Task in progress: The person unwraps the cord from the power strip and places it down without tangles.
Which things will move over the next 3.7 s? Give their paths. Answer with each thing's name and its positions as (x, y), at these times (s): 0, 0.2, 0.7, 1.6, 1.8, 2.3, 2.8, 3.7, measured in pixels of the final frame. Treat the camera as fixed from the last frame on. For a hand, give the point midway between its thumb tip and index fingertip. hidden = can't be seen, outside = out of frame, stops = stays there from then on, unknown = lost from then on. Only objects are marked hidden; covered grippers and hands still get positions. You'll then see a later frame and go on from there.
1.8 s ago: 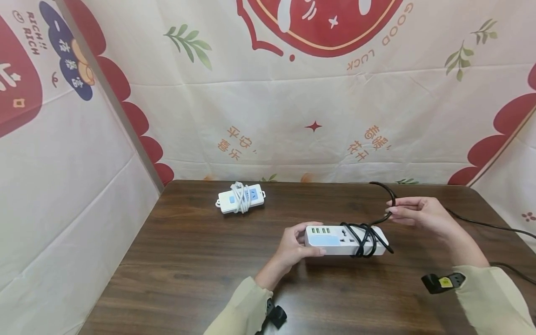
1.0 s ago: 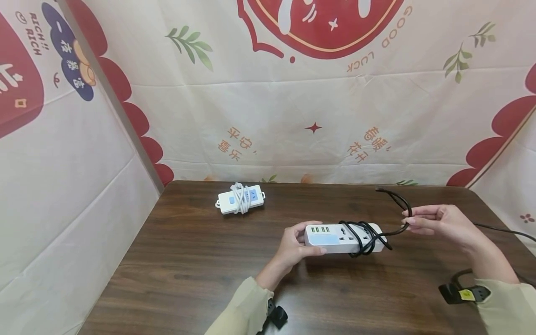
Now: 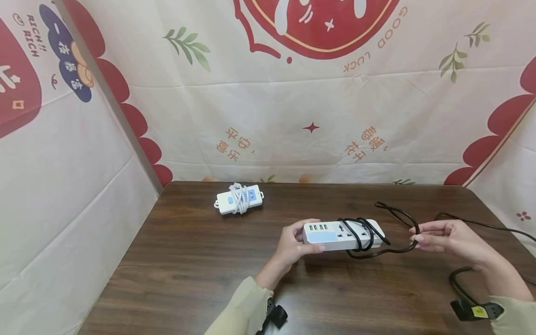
right hand: (425, 236) (423, 238) (411, 239) (403, 219) (406, 215) (409, 207) unknown

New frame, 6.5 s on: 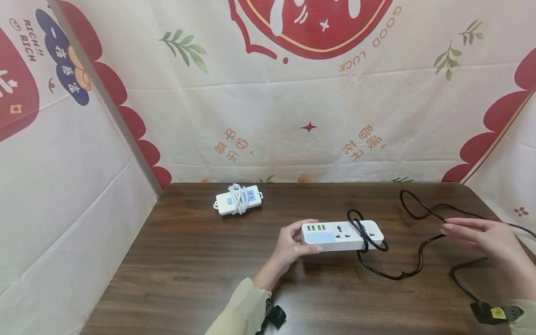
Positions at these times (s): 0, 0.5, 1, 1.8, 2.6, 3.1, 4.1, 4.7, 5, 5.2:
right hand: (455, 224) (415, 228) (394, 232) (376, 220) (376, 217) (384, 215) (397, 219) (402, 232) (402, 239) (400, 243)

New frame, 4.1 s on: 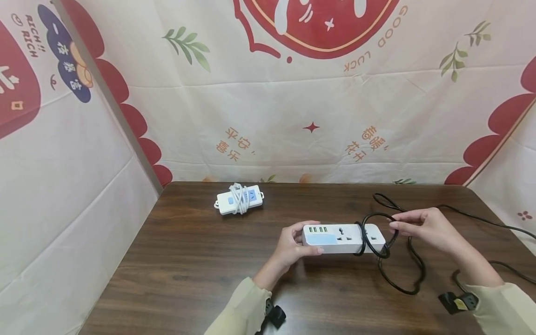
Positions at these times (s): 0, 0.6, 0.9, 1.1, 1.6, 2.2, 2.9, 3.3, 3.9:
long white power strip with black cord: (343, 238) (340, 234) (339, 231) (339, 228) (336, 221) (336, 221) (337, 229) (340, 236) (342, 239)
left hand: (329, 237) (328, 235) (327, 232) (326, 230) (322, 223) (320, 223) (319, 229) (322, 233) (326, 236)
right hand: (400, 221) (405, 235) (404, 242) (403, 246) (396, 252) (390, 243) (396, 224) (403, 218) (423, 207)

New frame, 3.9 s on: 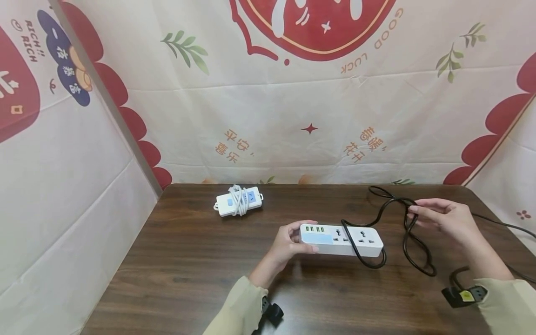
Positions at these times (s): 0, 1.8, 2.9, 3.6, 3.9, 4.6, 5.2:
long white power strip with black cord: (341, 240) (337, 234) (337, 234) (336, 229) (338, 227) (342, 230) (350, 232)
left hand: (325, 236) (322, 232) (322, 232) (323, 230) (325, 228) (330, 228) (340, 230)

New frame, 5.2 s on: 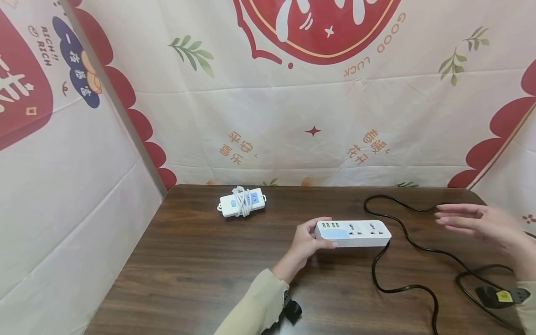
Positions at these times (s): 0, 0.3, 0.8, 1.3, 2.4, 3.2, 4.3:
long white power strip with black cord: (353, 234) (358, 234) (366, 233) (375, 236) (379, 243) (373, 240) (373, 240)
left hand: (342, 232) (347, 231) (355, 232) (365, 234) (365, 245) (342, 228) (258, 198)
right hand: (452, 214) (435, 218) (412, 227) (412, 235) (415, 240) (414, 219) (323, 181)

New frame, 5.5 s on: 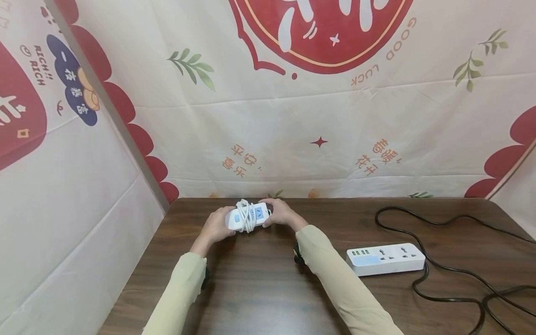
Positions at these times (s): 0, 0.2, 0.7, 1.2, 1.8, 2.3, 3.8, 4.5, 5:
small white power strip with white cord: (248, 217) (249, 217) (253, 216) (260, 223) (265, 233) (270, 230) (269, 213) (276, 217) (278, 220)
left hand: (243, 221) (244, 221) (249, 221) (246, 209) (267, 220) (257, 214) (232, 231) (217, 237) (199, 239)
right hand: (270, 214) (270, 213) (276, 211) (285, 216) (290, 224) (295, 223) (294, 208) (300, 211) (301, 215)

